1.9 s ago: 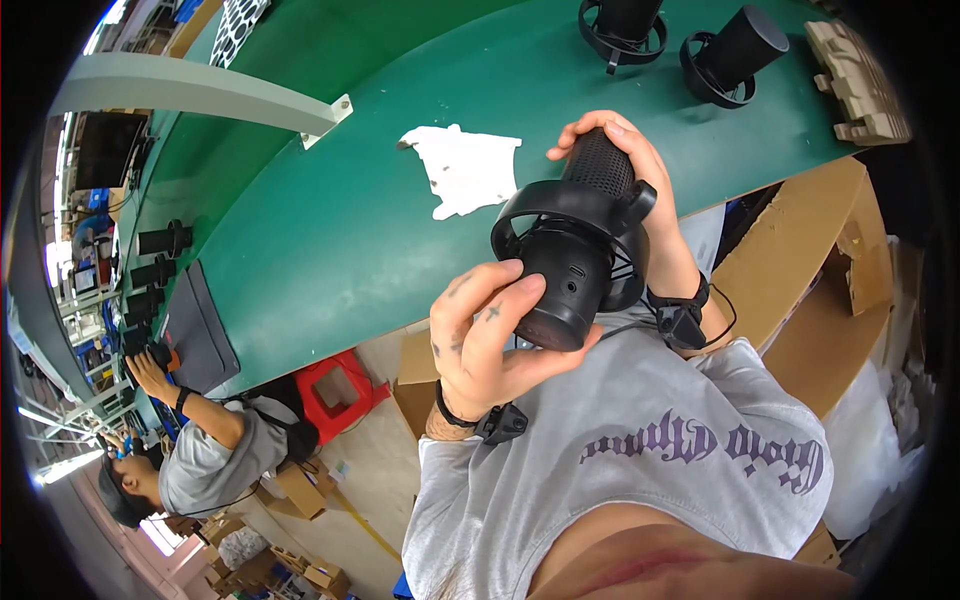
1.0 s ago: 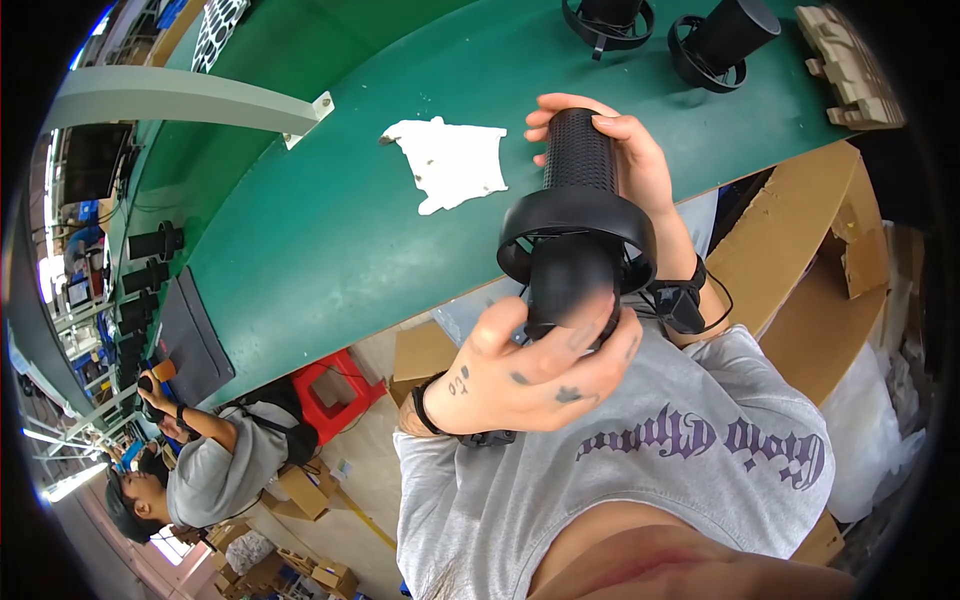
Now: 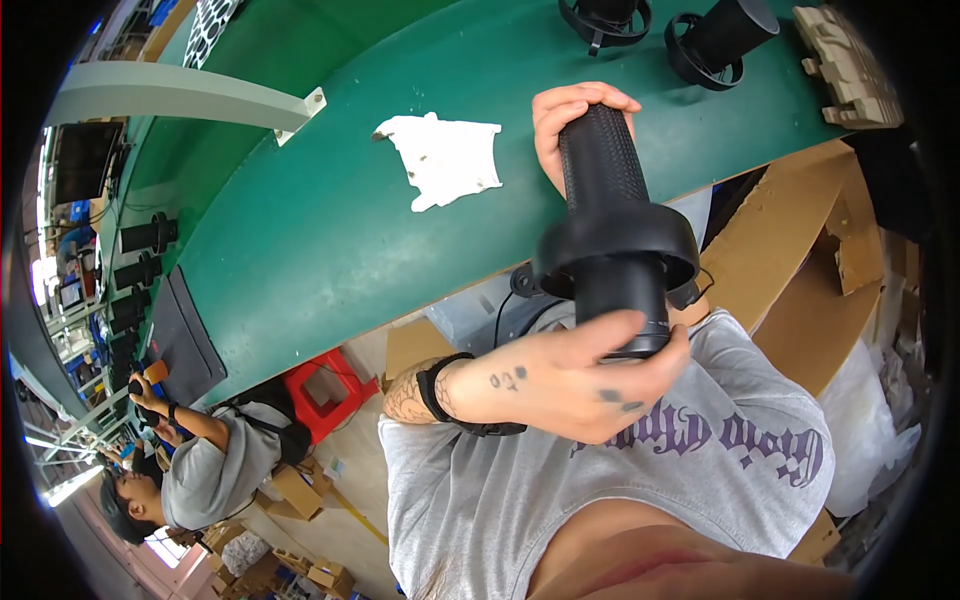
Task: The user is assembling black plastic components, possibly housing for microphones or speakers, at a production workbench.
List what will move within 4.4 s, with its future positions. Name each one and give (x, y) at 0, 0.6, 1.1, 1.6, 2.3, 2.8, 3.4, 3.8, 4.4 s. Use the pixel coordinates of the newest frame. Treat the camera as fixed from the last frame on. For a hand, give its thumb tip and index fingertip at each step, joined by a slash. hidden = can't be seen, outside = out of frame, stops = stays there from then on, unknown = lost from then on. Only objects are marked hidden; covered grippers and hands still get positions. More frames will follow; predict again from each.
black microphone with ring mount: (615, 237) (712, 138) (794, 87) (805, 113) (805, 113) (805, 113) hidden hidden hidden
black microphone with ring mount: (149, 234) (149, 234) (149, 234) (149, 234) (174, 172) (90, 213) hidden hidden hidden
left hand: (623, 366)/(637, 355) (537, 246)/(555, 188) (605, 555)/(648, 561) (305, 319)/(287, 292) (183, 177)/(201, 173) (142, 190)/(139, 208) (368, 85)/(283, 37) (418, 112)/(187, 55) (538, 136)/outside
right hand: (617, 95)/(624, 104) (696, 133)/(720, 65) (788, 53)/(821, 68) (801, 110)/(843, 126) (628, 160)/(617, 156) outside unknown

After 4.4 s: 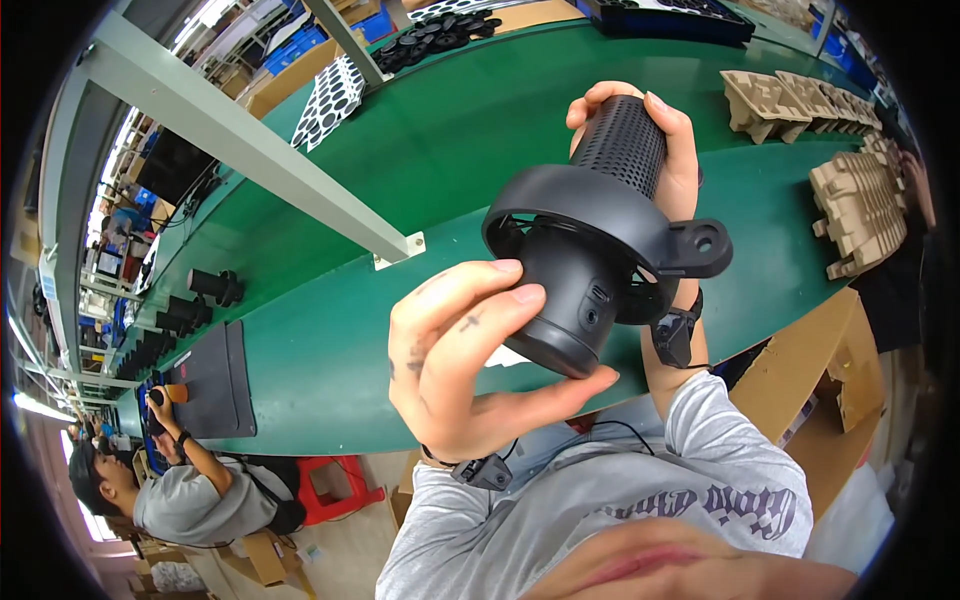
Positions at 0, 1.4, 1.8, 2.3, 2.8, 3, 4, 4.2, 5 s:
black microphone with ring mount: (593, 232) (659, 235) (674, 230) (672, 235) (689, 224) (688, 221) (527, 162) (534, 173) (500, 174)
left hand: (600, 356)/(538, 288) (597, 351)/(571, 281) (606, 352)/(581, 295) (609, 357)/(595, 305) (621, 344)/(607, 288) (619, 348)/(599, 272) (584, 285)/(547, 182) (587, 284)/(524, 156) (585, 262)/(438, 140)
right hand: (656, 98)/(588, 95) (664, 162)/(658, 78) (687, 156)/(680, 86) (678, 156)/(680, 90) (708, 138)/(711, 87) (710, 129)/(711, 81) (621, 226)/(617, 196) (621, 249)/(612, 221) (611, 260)/(576, 237)

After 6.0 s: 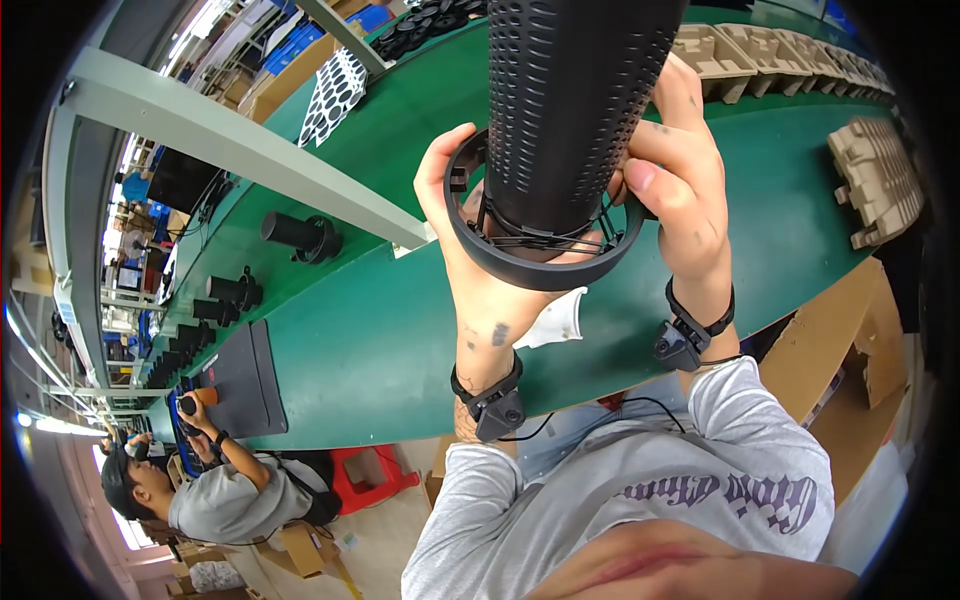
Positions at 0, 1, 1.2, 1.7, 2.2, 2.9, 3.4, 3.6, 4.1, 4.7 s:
black microphone with ring mount: (558, 142) (575, 194) (588, 196) (618, 201) (626, 210) (634, 216) (653, 106) (705, 117) (709, 156) (709, 156)
black microphone with ring mount: (234, 289) (234, 289) (234, 289) (234, 289) (234, 289) (234, 289) (234, 289) (234, 289) (234, 289) (269, 322)
black microphone with ring mount: (300, 235) (300, 235) (300, 235) (300, 235) (300, 235) (300, 235) (300, 235) (300, 235) (323, 225) (261, 285)
left hand: (607, 227)/(494, 135) (602, 282)/(494, 226) (612, 290)/(530, 236) (609, 302)/(651, 304) (650, 340)/(688, 348) (660, 349)/(671, 367) (392, 223)/(390, 209) (337, 233)/(316, 237) (335, 230)/(336, 231) (280, 274)/(300, 270)
right hand: (634, 187)/(625, 176) (640, 60)/(580, 54) (645, 62)/(582, 57) (656, 62)/(592, 54) (646, 61)/(586, 57) (657, 83)/(650, 89) (663, 59)/(669, 30) (685, 79)/(700, 53) (738, 61)/(741, 55) (807, 91)/(791, 67)

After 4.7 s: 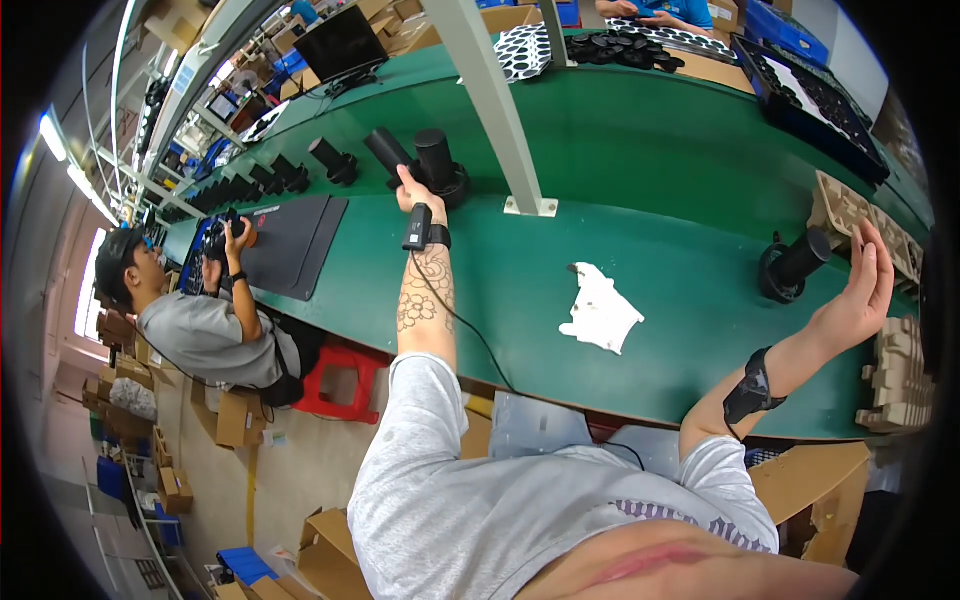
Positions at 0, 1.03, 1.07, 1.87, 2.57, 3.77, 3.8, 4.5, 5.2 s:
black microphone with ring mount: (438, 165) (560, 476) (566, 481) (631, 424) (634, 393) (608, 453) (620, 449) (669, 423) (677, 403)
black microphone with ring mount: (391, 156) (503, 518) (508, 521) (572, 441) (581, 418) (546, 489) (552, 488) (604, 408) (577, 407)
white wiping cloth: (600, 312) (705, 388) (711, 401) (634, 414) (617, 417) (627, 272) stops
left hand: (391, 167)/(409, 174) (547, 449)/(526, 426) (553, 454)/(531, 432) (610, 435)/(613, 413) (607, 426)/(611, 403) (572, 438)/(557, 434) (574, 435)/(559, 425) (625, 474)/(642, 413) (611, 451)/(665, 460)
right hand: (873, 245)/(869, 225) (738, 314)/(732, 293) (749, 327)/(744, 303) (653, 433)/(646, 421) (642, 425)/(637, 408) (675, 457)/(698, 392) (671, 461)/(713, 397) (724, 380)/(691, 352) (721, 359)/(679, 333)

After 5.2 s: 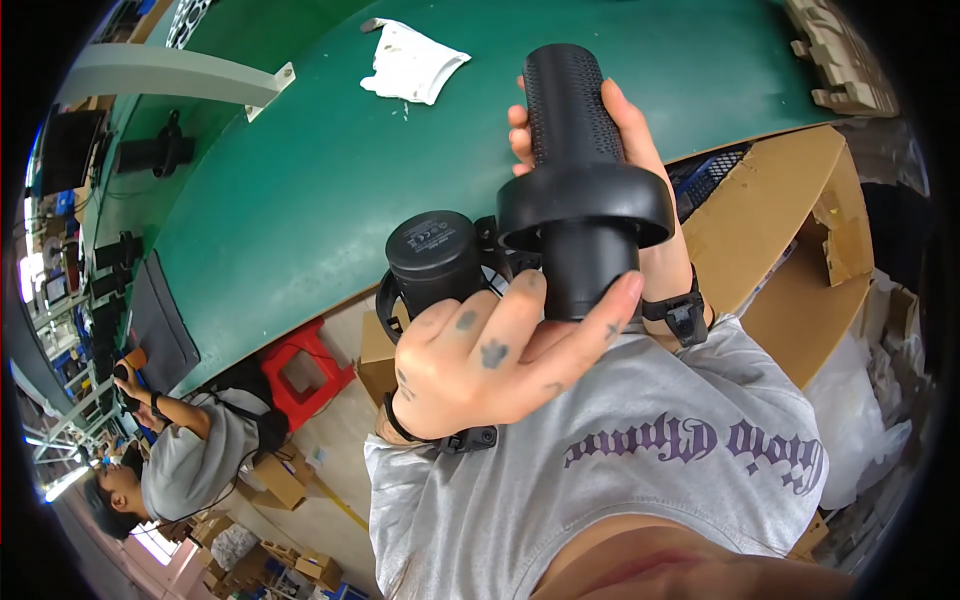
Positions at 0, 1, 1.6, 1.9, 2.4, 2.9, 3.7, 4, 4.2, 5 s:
black microphone with ring mount: (581, 187) (644, 162) (726, 58) (712, 32) stops
black microphone with ring mount: (442, 282) (463, 273) (451, 242) (436, 154) (561, 217) (608, 277) (586, 296) (576, 300) (573, 296) (532, 289)
left hand: (538, 298)/(621, 280) (538, 289)/(584, 273) (337, 222)/(332, 216) (363, 227)/(347, 232) (513, 297)/(489, 319) (407, 211)/(426, 175) (469, 343)/(432, 248) (464, 331)/(422, 281) (453, 326)/(423, 296) (410, 263)/(429, 260)
right hand: (615, 83)/(526, 83) (611, 98)/(530, 60) (727, 41)/(787, 51) (706, 31)/(770, 34) (610, 294)/(602, 113) (645, 379)/(717, 308) (664, 414)/(750, 339) (710, 387)/(707, 378) (729, 372)/(715, 373) (616, 421)/(617, 436)

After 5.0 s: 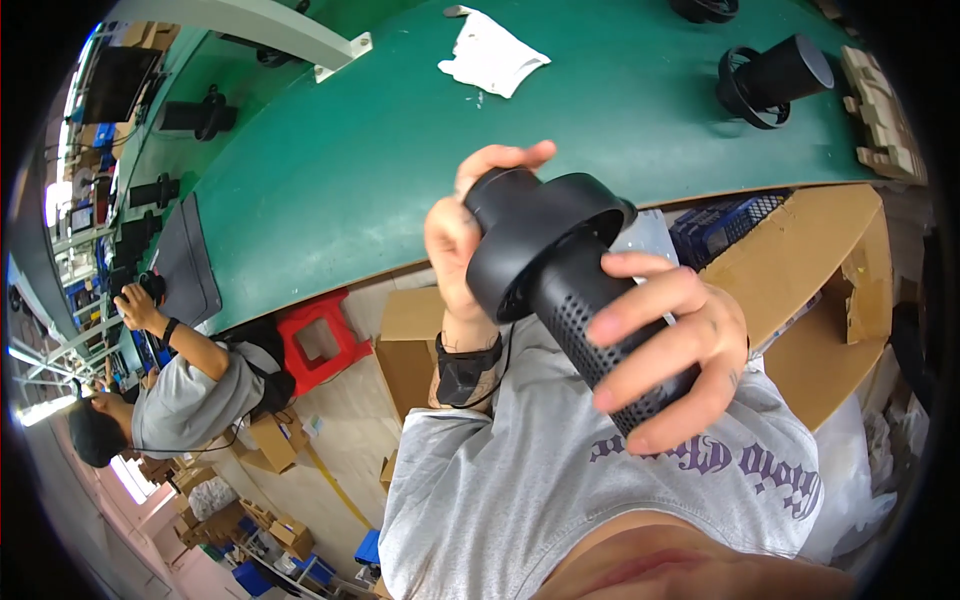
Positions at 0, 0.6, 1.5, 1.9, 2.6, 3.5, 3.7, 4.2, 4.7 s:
black microphone with ring mount: (578, 285) (684, 78) (658, 62) stops
black microphone with ring mount: (270, 51) (270, 51) (239, 90) (222, 111) (534, 161) (601, 194) (610, 195) (615, 219) (615, 230)
black microphone with ring mount: (198, 114) (198, 114) (207, 98) (198, 140) (185, 123) stops
left hand: (477, 234)/(491, 237) (275, 83)/(290, 77) (223, 105)/(240, 88) (229, 113)/(232, 112) (487, 274)/(511, 251) (608, 306)/(620, 298) (623, 316)/(643, 312) (612, 344)/(638, 331) (621, 358)/(645, 335)
right hand: (643, 415)/(643, 428) (673, 76)/(729, 32) (820, 177)/(839, 152) (787, 161)/(790, 131) (578, 124)/(532, 77) (622, 93)/(548, 107) (622, 93)/(549, 108) (612, 101)/(539, 113) (614, 109)/(541, 118)

